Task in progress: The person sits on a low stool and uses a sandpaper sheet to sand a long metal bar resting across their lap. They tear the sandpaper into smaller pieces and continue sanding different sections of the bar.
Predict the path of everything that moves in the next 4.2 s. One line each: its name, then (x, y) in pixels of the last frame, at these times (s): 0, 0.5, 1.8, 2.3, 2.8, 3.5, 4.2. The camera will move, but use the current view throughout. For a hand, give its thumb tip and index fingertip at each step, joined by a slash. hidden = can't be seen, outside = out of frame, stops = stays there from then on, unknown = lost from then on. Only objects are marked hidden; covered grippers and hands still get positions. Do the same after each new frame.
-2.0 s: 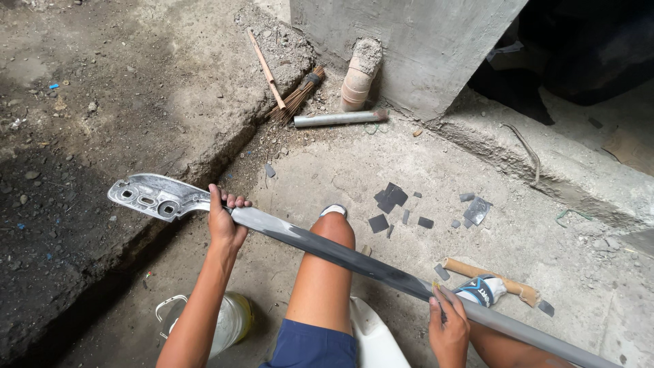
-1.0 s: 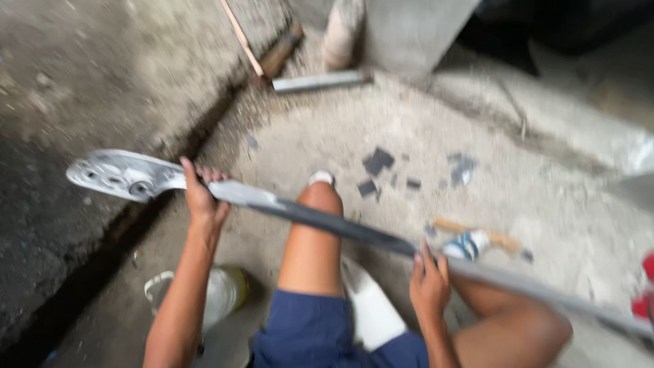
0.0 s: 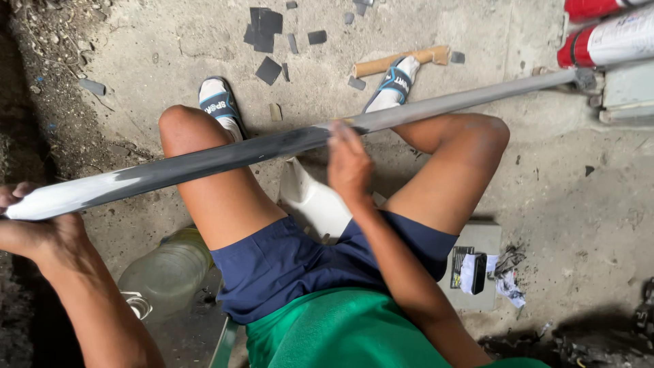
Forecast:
long grey metal bar: (291, 142) (289, 146) (279, 146) (273, 145) (234, 149) (224, 142) (294, 139)
small yellow sandpaper piece: (339, 123) (359, 123) (336, 129) (349, 127) (246, 150) (241, 139) (380, 118)
left hand: outside/(3, 210) outside/(9, 220) outside outside/(16, 196) outside/(25, 192) outside/(41, 170) outside/(37, 192)
right hand: (334, 140)/(333, 124) (342, 139)/(344, 124) (340, 135)/(337, 123) (341, 128)/(346, 122) (230, 156)/(240, 143) (230, 145)/(237, 130) (378, 120)/(385, 115)

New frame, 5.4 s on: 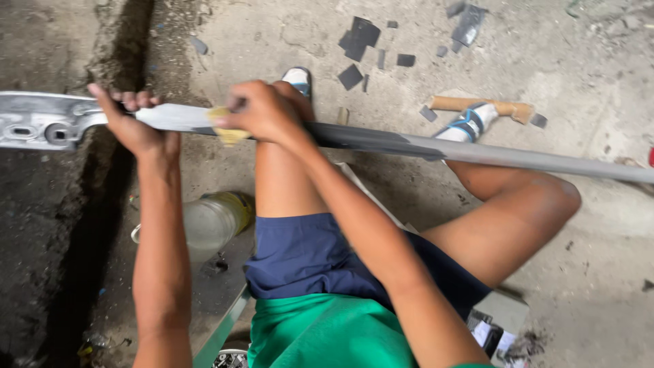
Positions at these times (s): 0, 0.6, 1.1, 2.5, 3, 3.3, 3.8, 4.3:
small yellow sandpaper piece: (227, 126) (455, 142) (275, 121) (258, 117) (450, 145) (430, 148) (261, 123) (406, 148)
left hand: (86, 90)/(118, 100) (108, 89)/(140, 97) (108, 82)/(140, 90) (104, 82)/(137, 89) (102, 90)/(133, 98) (100, 92)/(132, 100) (111, 87)/(142, 95) (107, 90)/(138, 99)
right hand: (217, 124)/(229, 111) (449, 142)/(459, 142) (268, 122)/(279, 114) (250, 116)/(266, 107) (445, 144)/(459, 141) (424, 143)/(435, 142) (254, 122)/(266, 114) (400, 146)/(417, 143)

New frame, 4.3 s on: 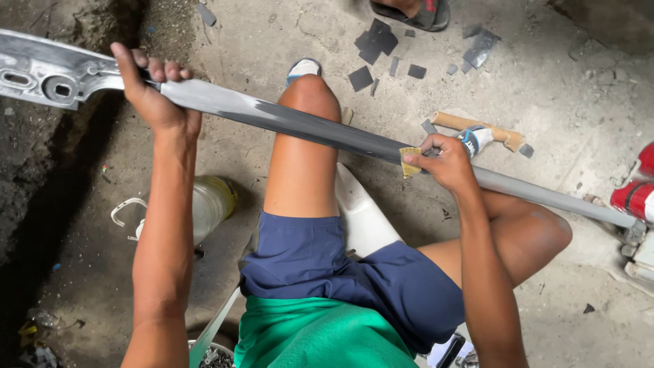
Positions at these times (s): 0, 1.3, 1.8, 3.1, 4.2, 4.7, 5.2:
long grey metal bar: (358, 142) (366, 148) (359, 149) (360, 154) (371, 151) (371, 149) (359, 140)
small yellow sandpaper piece: (411, 162) (450, 174) (426, 169) (394, 154) hidden hidden (272, 104)
left hand: (110, 51)/(142, 67) (83, 54)/(108, 70) (79, 66)/(112, 86) (97, 72)/(130, 88) (102, 70)/(132, 83) (102, 66)/(133, 76) (131, 61)/(160, 73)
right hand: (405, 158)/(421, 158) (444, 168)/(457, 171) (428, 165)/(438, 164) (395, 165)/(396, 155) (450, 163)/(454, 157) (446, 163)/(450, 155) (283, 121)/(271, 108)

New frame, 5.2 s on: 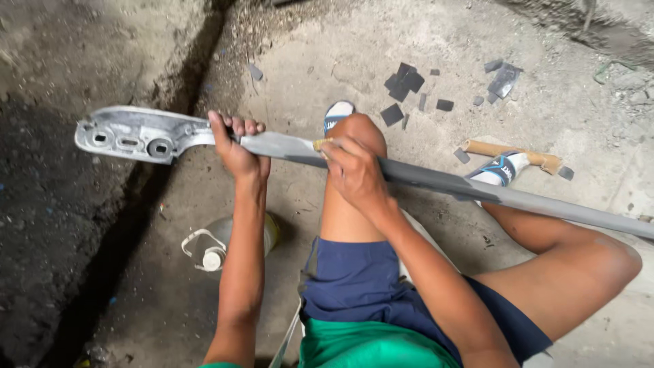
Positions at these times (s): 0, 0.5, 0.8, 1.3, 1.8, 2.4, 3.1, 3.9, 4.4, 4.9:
long grey metal bar: (399, 173) (409, 177) (369, 161) (350, 158) (346, 154) (380, 170) (412, 177) (403, 175) (354, 164) (366, 170)
small yellow sandpaper piece: (323, 145) (337, 162) (379, 164) (363, 162) (368, 165) (356, 165) (329, 160) (312, 162) (368, 174) (385, 173)
left hand: (206, 118)/(226, 126) (211, 122)/(232, 129) (228, 118)/(247, 124) (227, 120)/(246, 124) (230, 113)/(250, 118) (214, 117)/(236, 124) (199, 116)/(220, 124) (193, 116)/(215, 124) (197, 121)/(217, 127) (181, 118)/(202, 125)
right hand: (332, 159)/(322, 149) (354, 172)/(343, 163) (382, 172)/(380, 164) (374, 182)/(363, 163) (364, 161)/(373, 156) (351, 162)/(362, 157) (323, 156)/(335, 149) (308, 155)/(320, 148) (361, 171)/(374, 166) (384, 171)/(395, 168)

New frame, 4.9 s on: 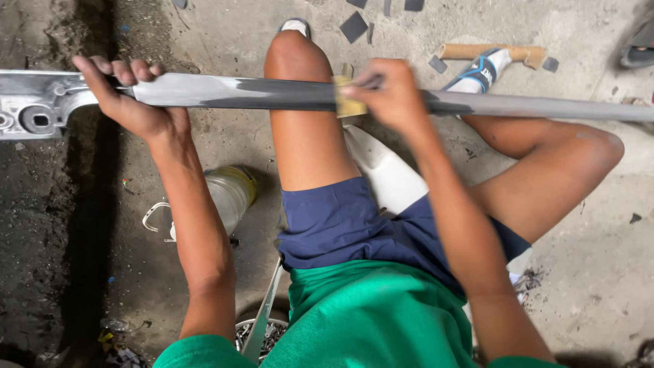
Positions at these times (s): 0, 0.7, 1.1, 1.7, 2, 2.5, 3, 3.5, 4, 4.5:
long grey metal bar: (327, 97) (363, 105) (357, 105) (354, 101) (360, 100) (361, 100) (356, 103) (355, 101) (339, 102) (324, 104)
small yellow sandpaper piece: (347, 97) (476, 104) (439, 106) (409, 102) (450, 112) (443, 109) (476, 119) (484, 121) (374, 99) (294, 92)
left hand: (74, 71)/(109, 75) (65, 81)/(101, 85) (74, 84)/(99, 90) (72, 79)/(100, 88) (78, 82)/(101, 87) (67, 77)/(95, 83) (55, 82)/(82, 82) (59, 67)/(94, 77) (37, 74)/(83, 83) (41, 73)/(86, 84)
right hand: (346, 95)/(358, 89) (468, 105)/(475, 107) (429, 107)/(435, 108) (397, 105)/(400, 108) (440, 100)/(436, 104) (428, 99)/(425, 105) (465, 112)/(467, 112) (480, 115)/(487, 106) (369, 103)/(376, 95) (282, 92)/(292, 81)

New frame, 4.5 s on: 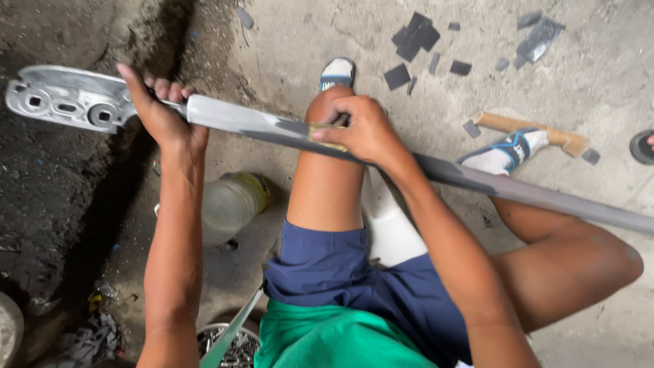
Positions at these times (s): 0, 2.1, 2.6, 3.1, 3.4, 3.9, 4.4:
long grey metal bar: (353, 149) hidden hidden (369, 137) (381, 144) (384, 145) (397, 148)
small yellow sandpaper piece: (325, 137) (436, 155) (438, 155) (433, 142) (451, 156) (449, 169) (451, 166)
right hand: (314, 134)/(325, 127) (433, 176)/(436, 158) (430, 171)/(436, 156) (431, 154)/(437, 137) (449, 166)/(452, 150) (456, 176)/(459, 169) (458, 172)/(460, 166)

